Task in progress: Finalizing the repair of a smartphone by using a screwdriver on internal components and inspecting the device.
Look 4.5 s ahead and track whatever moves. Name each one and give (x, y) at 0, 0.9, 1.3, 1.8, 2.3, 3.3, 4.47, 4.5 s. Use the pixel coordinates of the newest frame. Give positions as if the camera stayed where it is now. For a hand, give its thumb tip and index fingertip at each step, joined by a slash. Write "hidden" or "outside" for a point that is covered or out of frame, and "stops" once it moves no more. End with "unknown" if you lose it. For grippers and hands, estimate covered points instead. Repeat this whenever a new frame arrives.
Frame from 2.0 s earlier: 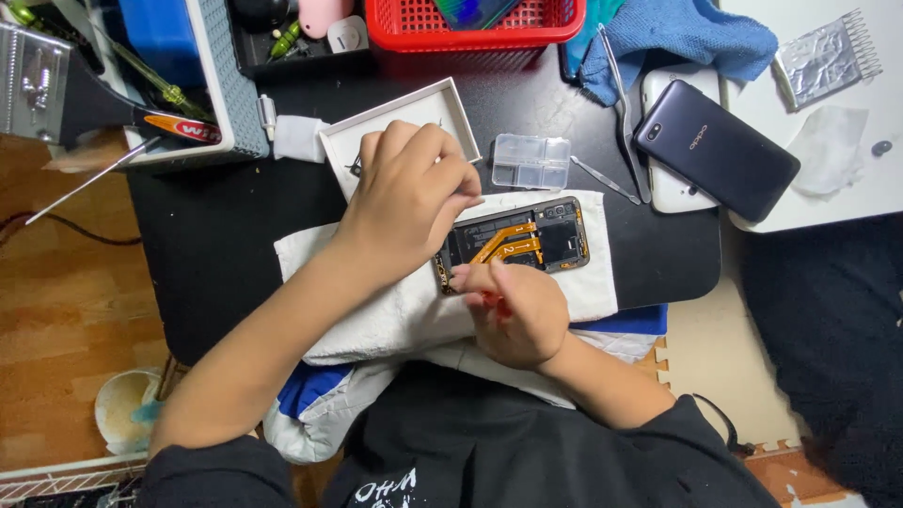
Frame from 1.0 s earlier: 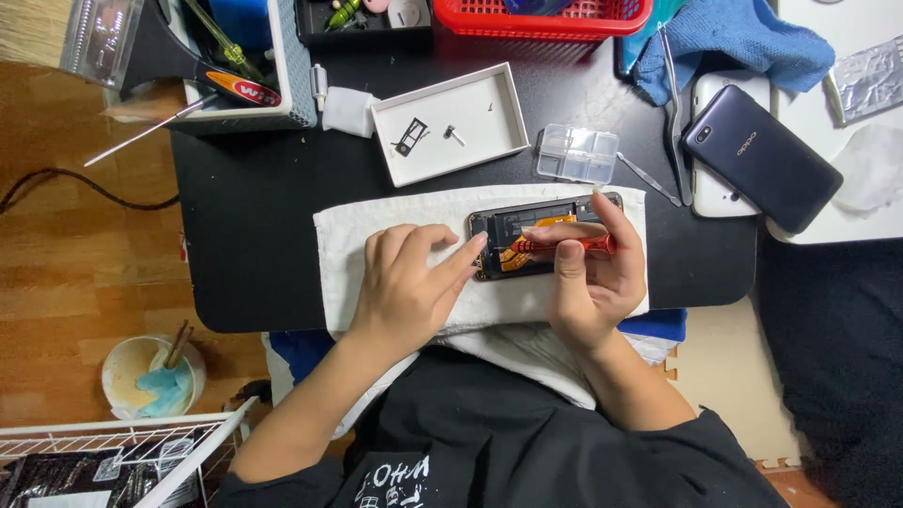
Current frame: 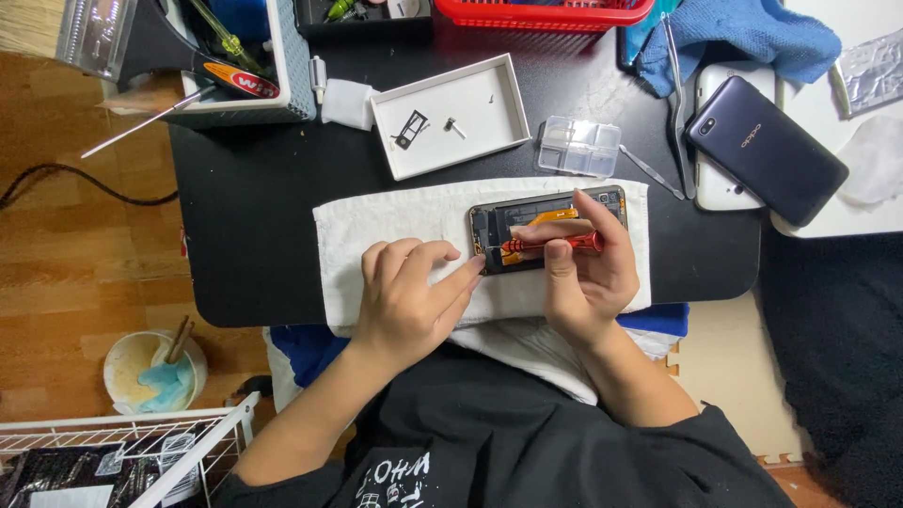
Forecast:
red precision screwdriver: (550, 244) (539, 245) (539, 245) (541, 245) (537, 245) (533, 252) (541, 249) (541, 249)
right hand: (559, 242)/(583, 194) (546, 245)/(564, 196) (551, 245)/(571, 195) (552, 246)/(572, 196) (545, 247)/(563, 197) (538, 250)/(558, 204) (556, 248)/(579, 199) (556, 248)/(579, 199)

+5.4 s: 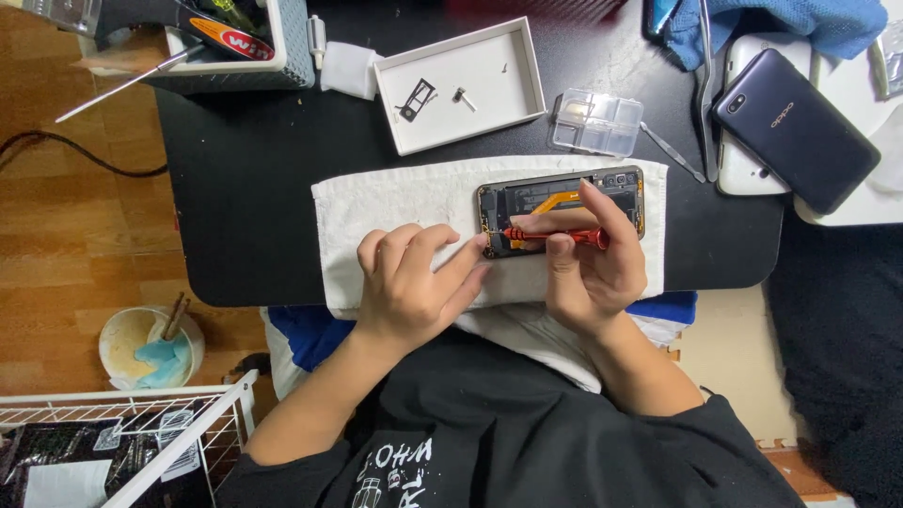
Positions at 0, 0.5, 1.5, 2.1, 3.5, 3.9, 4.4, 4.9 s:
red precision screwdriver: (550, 236) (536, 244) (531, 237) (531, 239) (488, 235) (493, 239) (497, 233) (510, 226)
right hand: (561, 238)/(587, 183) (516, 251)/(535, 219) (532, 246)/(553, 205) (530, 247)/(549, 210) (487, 243)/(470, 209) (498, 237)/(475, 198) (497, 228)/(480, 200) (492, 229)/(476, 219)

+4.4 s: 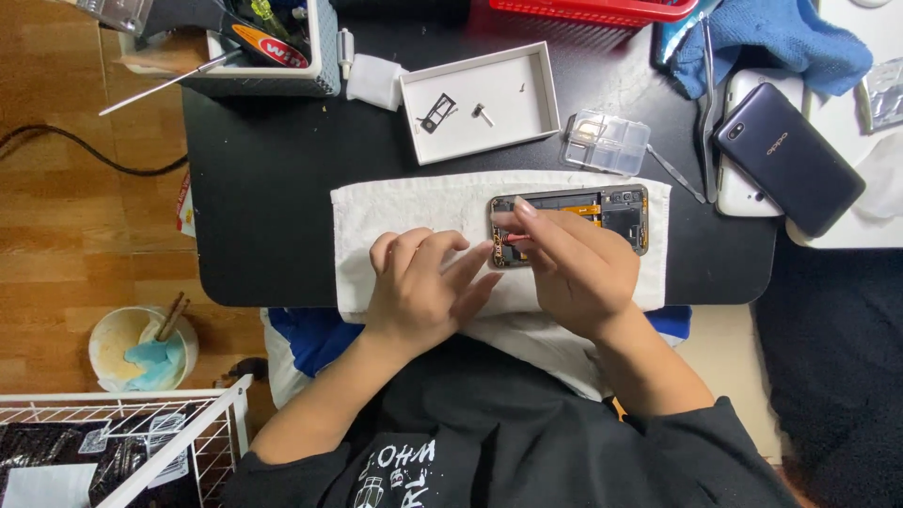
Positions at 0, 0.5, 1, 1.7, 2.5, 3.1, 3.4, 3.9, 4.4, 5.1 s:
red precision screwdriver: (519, 238) (530, 233) (517, 237) (520, 239) (623, 234) (618, 239) (613, 241) stops
left hand: (497, 278)/(488, 251) (496, 280)/(489, 247) (499, 280)/(490, 246) (497, 275)/(490, 249) (516, 289)/(506, 238) (525, 282)/(517, 224) (519, 278)/(514, 225) (510, 258)/(506, 238) (504, 250)/(502, 239) (512, 253)/(509, 231)
right hand: (518, 234)/(506, 206) (511, 235)/(499, 225) (510, 231)/(504, 223) (511, 235)/(503, 205) (674, 209)/(683, 159) (679, 206)/(683, 159) (701, 217)/(705, 158) (628, 242)/(644, 175) (630, 243)/(639, 176) (663, 260)/(608, 224)

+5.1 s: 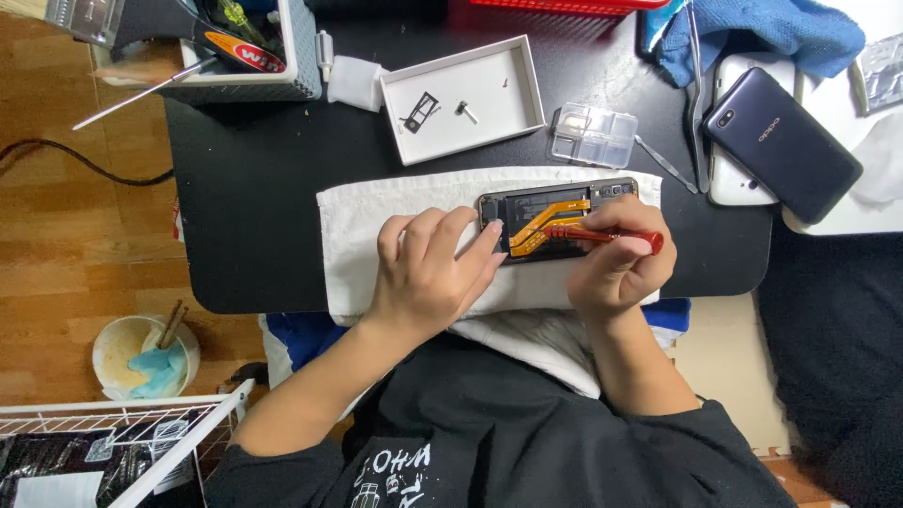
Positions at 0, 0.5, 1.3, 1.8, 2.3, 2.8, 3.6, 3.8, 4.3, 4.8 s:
red precision screwdriver: (593, 234) (562, 228) (555, 226) (552, 232) (549, 236) (546, 234) (557, 234) (552, 232) (549, 234) (542, 233)
right hand: (647, 254)/(594, 219) (591, 238)/(565, 224) (580, 235)/(553, 217) (561, 253)/(545, 225) (555, 259)/(541, 234) (553, 258)/(538, 229) (576, 256)/(551, 228) (566, 259)/(544, 229) (559, 260)/(541, 229) (527, 248)/(520, 221)

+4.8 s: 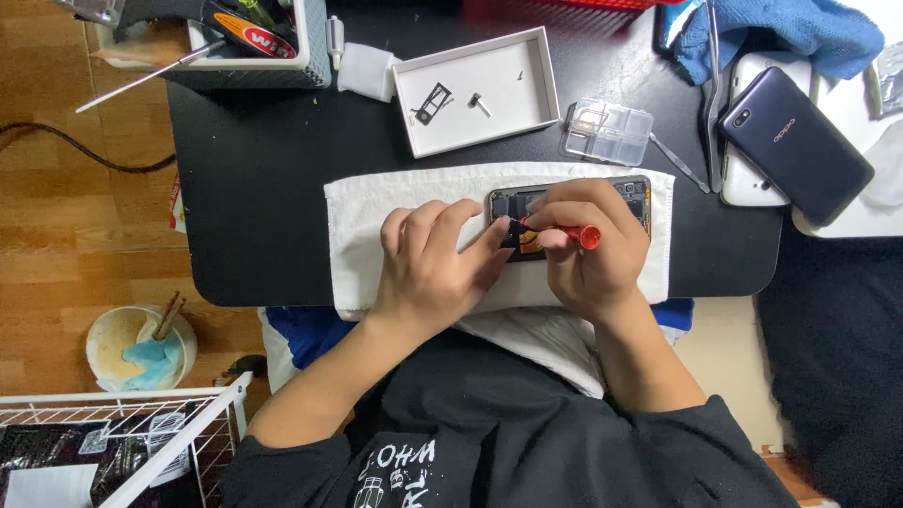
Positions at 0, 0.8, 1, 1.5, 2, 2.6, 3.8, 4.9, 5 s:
red precision screwdriver: (559, 230) (533, 222) (544, 229) (514, 259) (518, 253) (554, 229) (586, 199) (600, 200) (599, 200)
left hand: (509, 247)/(500, 228) (500, 251)/(498, 220) (474, 205)/(480, 178) (520, 123)/(565, 133) (573, 118)/(566, 134) (527, 174)/(527, 168) (509, 266)/(508, 237) (504, 248)/(503, 218) (502, 249)/(505, 216)
right hand: (544, 245)/(534, 217) (530, 218)/(514, 188) (526, 223)/(512, 231) (493, 277)/(516, 248) (508, 276)/(503, 245) (533, 226)/(532, 214) (586, 190)/(633, 138) (612, 190)/(664, 133) (608, 192)/(659, 136)

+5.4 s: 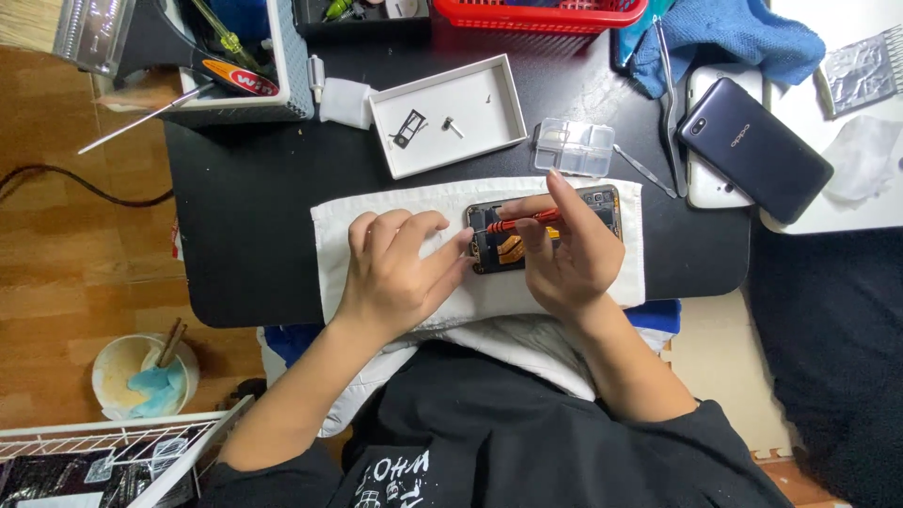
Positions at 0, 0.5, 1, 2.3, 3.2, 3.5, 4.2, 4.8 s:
red precision screwdriver: (525, 220) (519, 221) (515, 223) (486, 225) (479, 236) (476, 235) (473, 227) (483, 225)
left hand: (469, 256)/(463, 241) (469, 255)/(461, 242) (467, 252)/(462, 239) (457, 255)/(455, 237) (447, 254)/(451, 241) (445, 254)/(443, 244) stops
right hand: (526, 214)/(551, 172) (525, 216)/(540, 176) (521, 221)/(535, 182) (469, 223)/(453, 219) (469, 233)/(465, 212) (476, 232)/(468, 200) (476, 230)/(458, 184) (467, 225)/(471, 200)

